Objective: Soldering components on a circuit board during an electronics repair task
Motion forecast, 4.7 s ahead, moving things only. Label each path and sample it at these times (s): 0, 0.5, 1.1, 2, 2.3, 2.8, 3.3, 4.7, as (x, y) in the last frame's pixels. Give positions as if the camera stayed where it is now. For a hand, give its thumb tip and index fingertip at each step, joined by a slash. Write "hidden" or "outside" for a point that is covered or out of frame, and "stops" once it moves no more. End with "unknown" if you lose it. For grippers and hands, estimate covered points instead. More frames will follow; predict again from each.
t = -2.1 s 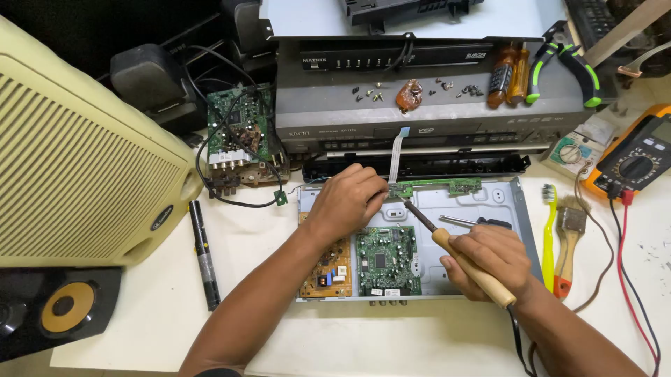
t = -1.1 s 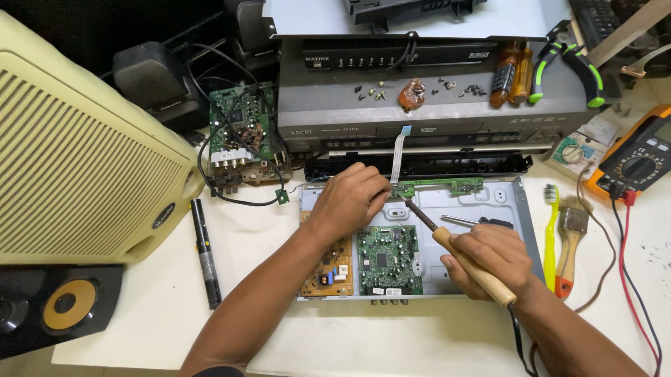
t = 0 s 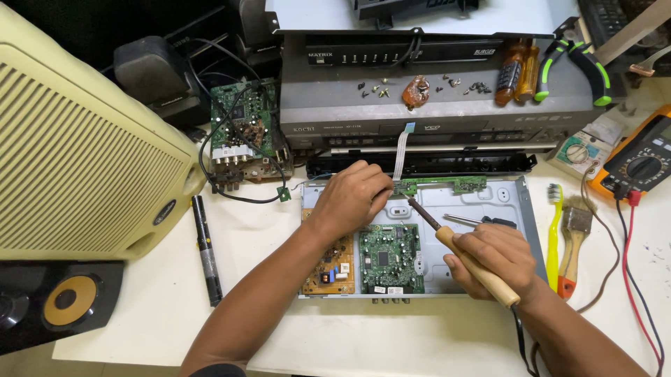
wooden-handled soldering iron: (462, 251) (465, 252) (473, 244) stops
left hand: (389, 190)/(385, 190) (388, 187)/(385, 187) (384, 183)/(383, 184) (397, 177)/(395, 179) stops
right hand: (449, 252)/(452, 244) (450, 253)/(453, 244) (459, 244)/(466, 234) (463, 241)/(468, 233) (458, 244)/(463, 236) stops

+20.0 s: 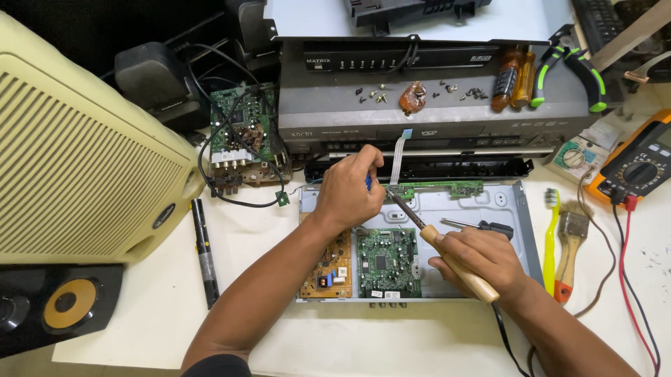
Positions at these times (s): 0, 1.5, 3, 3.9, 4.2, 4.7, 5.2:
wooden-handled soldering iron: (443, 246) (455, 242) (458, 241) (472, 246) stops
right hand: (433, 256)/(434, 241) (446, 249)/(449, 236) (447, 247)/(451, 234) (460, 246)/(466, 235) (460, 246)/(466, 236) (460, 248)/(468, 236) (460, 252)/(470, 236)

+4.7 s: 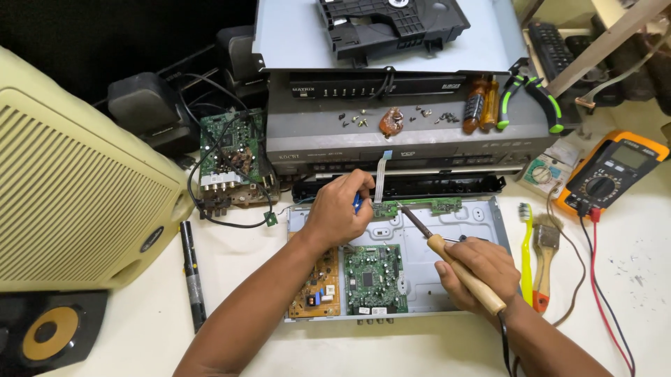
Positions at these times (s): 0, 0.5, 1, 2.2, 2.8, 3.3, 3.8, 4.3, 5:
wooden-handled soldering iron: (451, 259) (452, 260) (450, 261) (450, 260) (451, 258) (451, 259) (440, 259) (438, 260) (435, 258)
right hand: (441, 262)/(448, 250) (441, 265)/(449, 250) (439, 265)/(446, 249) (439, 267)/(446, 249) (439, 264)/(446, 248) (439, 263)/(447, 249) (427, 269)/(434, 251) stops

